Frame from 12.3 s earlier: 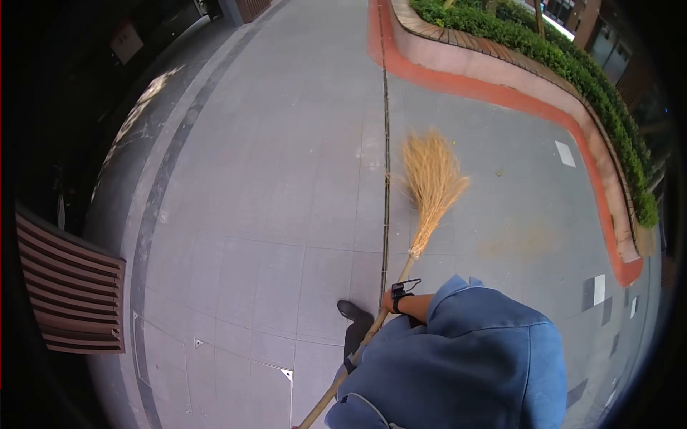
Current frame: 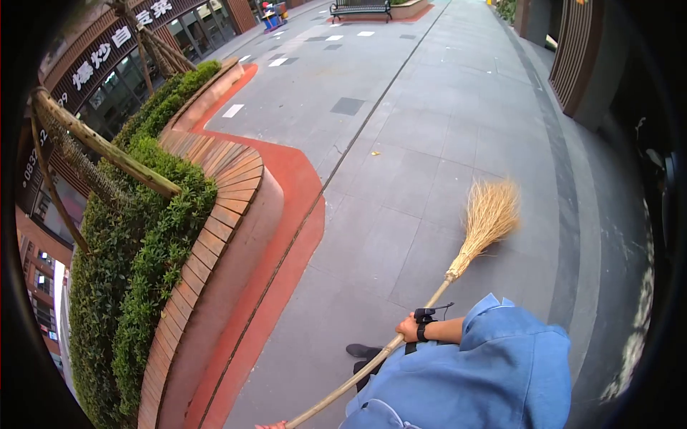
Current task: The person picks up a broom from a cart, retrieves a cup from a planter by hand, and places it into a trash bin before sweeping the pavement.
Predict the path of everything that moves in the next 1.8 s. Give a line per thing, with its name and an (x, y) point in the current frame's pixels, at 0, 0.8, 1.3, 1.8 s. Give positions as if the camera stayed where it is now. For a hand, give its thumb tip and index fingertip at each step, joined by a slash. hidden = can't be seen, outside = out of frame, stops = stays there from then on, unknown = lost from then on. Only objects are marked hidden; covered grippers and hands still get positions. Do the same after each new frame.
straw broom with bamboo handle: (439, 292) (344, 208) hidden hidden
left hand: (254, 426)/outside (172, 224)/(179, 235) unknown
right hand: (405, 337)/(403, 336) (323, 250)/(319, 249) unknown

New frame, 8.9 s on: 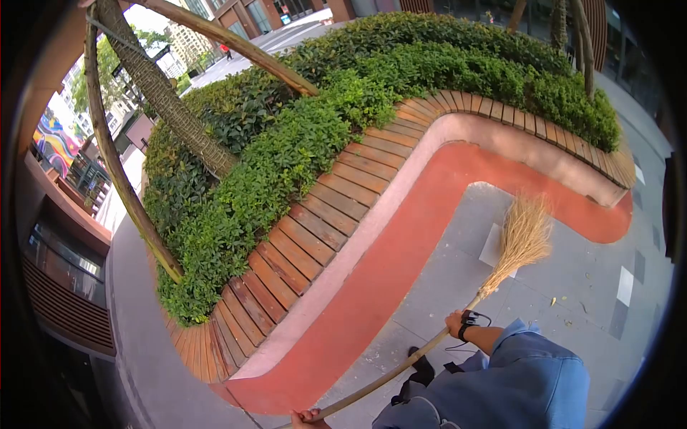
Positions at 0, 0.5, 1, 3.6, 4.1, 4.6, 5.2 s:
straw broom with bamboo handle: (472, 305) (510, 268) (533, 240) outside hidden hidden hidden

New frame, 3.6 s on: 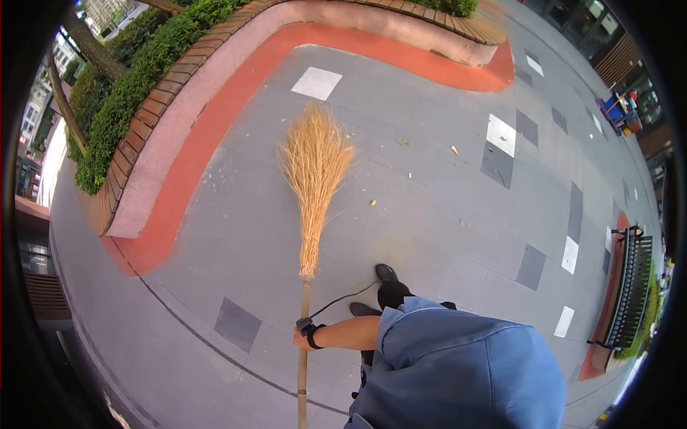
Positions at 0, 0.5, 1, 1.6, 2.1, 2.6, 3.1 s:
straw broom with bamboo handle: (306, 294) (474, 241) (453, 274) (442, 357) (512, 351) (570, 335) (574, 283)
left hand: outside (365, 406)/(377, 406) outside outside unknown
right hand: (308, 342)/(308, 340) (451, 272)/(451, 271) (428, 330)/(427, 329) (427, 392)/(428, 391) unknown

